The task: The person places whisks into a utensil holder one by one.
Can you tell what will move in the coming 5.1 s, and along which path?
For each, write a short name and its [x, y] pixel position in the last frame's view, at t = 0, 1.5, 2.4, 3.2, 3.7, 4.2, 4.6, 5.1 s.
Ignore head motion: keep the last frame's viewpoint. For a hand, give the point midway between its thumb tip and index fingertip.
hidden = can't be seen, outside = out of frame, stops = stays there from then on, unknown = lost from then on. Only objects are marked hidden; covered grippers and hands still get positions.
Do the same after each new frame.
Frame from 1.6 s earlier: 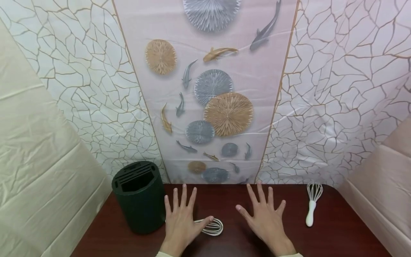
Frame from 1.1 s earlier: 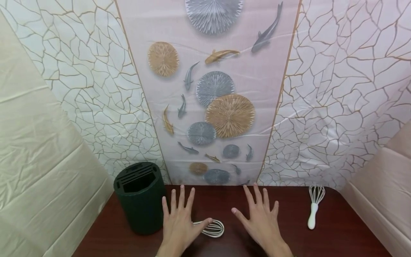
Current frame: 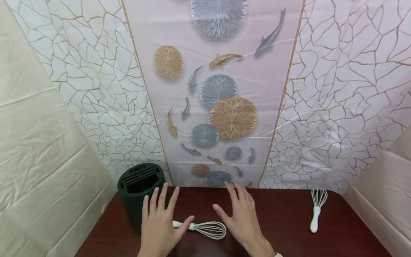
dark green utensil holder: [141, 197] [141, 197] [141, 197] [147, 198] [146, 198] [149, 195] [154, 193] [165, 192]
left hand: [191, 200] [150, 189] [131, 184] [136, 182] [137, 181] [140, 178] [146, 175] [155, 174]
right hand: [224, 192] [192, 182] [169, 173] [163, 181] [160, 183] [164, 180] [169, 179] [179, 180]

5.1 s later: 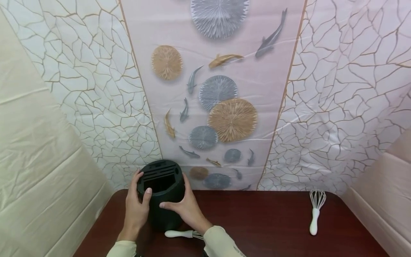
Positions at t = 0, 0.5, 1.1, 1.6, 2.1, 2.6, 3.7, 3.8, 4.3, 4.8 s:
dark green utensil holder: [163, 196] [174, 195] [185, 195] [198, 194] [209, 194] [219, 194] [239, 198] stops
left hand: [152, 177] [164, 178] [177, 176] [191, 176] [203, 177] [214, 178] [234, 180] [234, 180] [231, 179] [231, 178]
right hand: [177, 183] [189, 185] [200, 185] [212, 185] [223, 184] [233, 186] [253, 187] [253, 187] [260, 184] [256, 175]

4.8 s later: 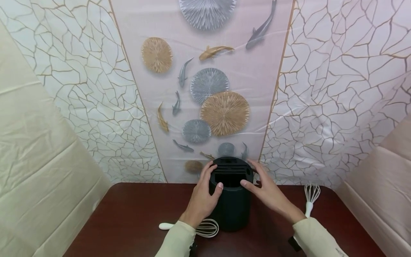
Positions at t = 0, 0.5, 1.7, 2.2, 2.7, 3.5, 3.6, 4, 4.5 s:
white whisk: [196, 228] [196, 228] [196, 228] [196, 228] [196, 228] [189, 225] [190, 226] [185, 230] [185, 231]
left hand: [224, 173] [223, 172] [224, 173] [212, 172] [197, 222] [197, 227] [197, 227] [194, 228] [189, 225]
right hand: [248, 169] [239, 171] stops

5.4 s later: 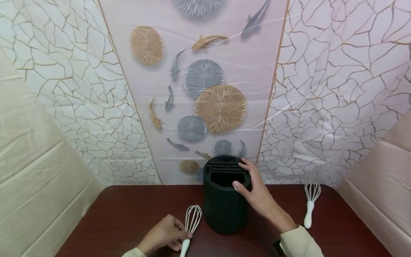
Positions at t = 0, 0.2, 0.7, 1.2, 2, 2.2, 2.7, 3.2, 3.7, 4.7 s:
white whisk: [187, 238] [187, 237] [186, 219] [185, 204] [189, 185] [191, 181] [194, 173] [195, 163] [201, 150] [213, 160]
left hand: [194, 235] [193, 233] [192, 214] [191, 198] [195, 177] [198, 175] [200, 170] [202, 161] [207, 148] [217, 153]

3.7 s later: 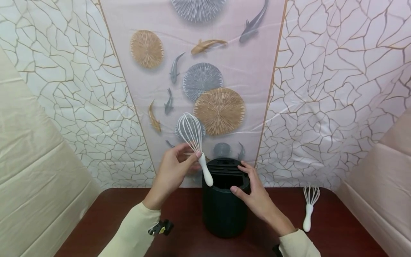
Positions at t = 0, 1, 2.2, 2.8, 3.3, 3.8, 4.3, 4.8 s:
white whisk: [199, 151] [212, 161] [215, 171] [215, 174] [218, 177] [218, 178] stops
left hand: [205, 150] [216, 155] [221, 156] [224, 167] [226, 172] [226, 171] [223, 171] [226, 174]

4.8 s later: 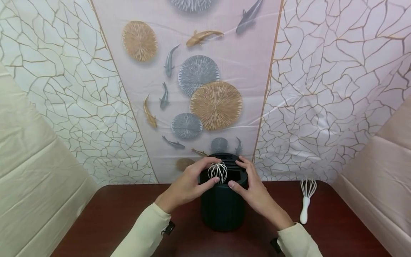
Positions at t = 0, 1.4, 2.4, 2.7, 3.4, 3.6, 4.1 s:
right hand: [236, 169] [238, 170] [282, 188] [312, 191] [337, 198] [334, 198] [324, 199]

